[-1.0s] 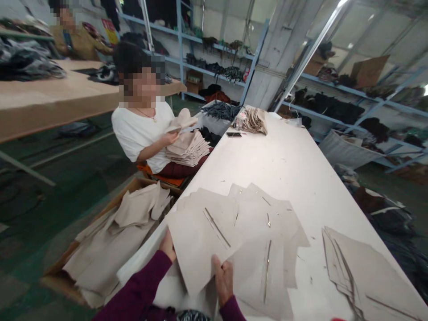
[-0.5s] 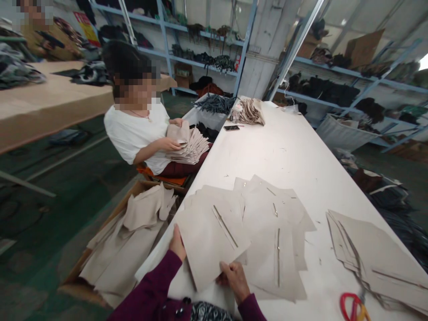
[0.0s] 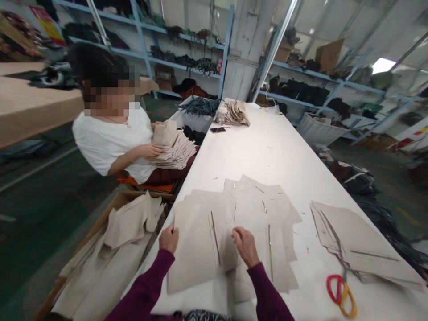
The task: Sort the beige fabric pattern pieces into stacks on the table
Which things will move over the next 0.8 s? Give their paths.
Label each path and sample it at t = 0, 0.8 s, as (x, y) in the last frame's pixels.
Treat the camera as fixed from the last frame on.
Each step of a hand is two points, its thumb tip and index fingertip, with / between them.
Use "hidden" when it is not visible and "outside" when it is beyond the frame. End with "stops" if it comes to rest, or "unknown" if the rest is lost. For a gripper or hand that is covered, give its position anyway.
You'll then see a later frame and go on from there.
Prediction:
right hand: (235, 234)/(231, 238) (217, 224)/(222, 221)

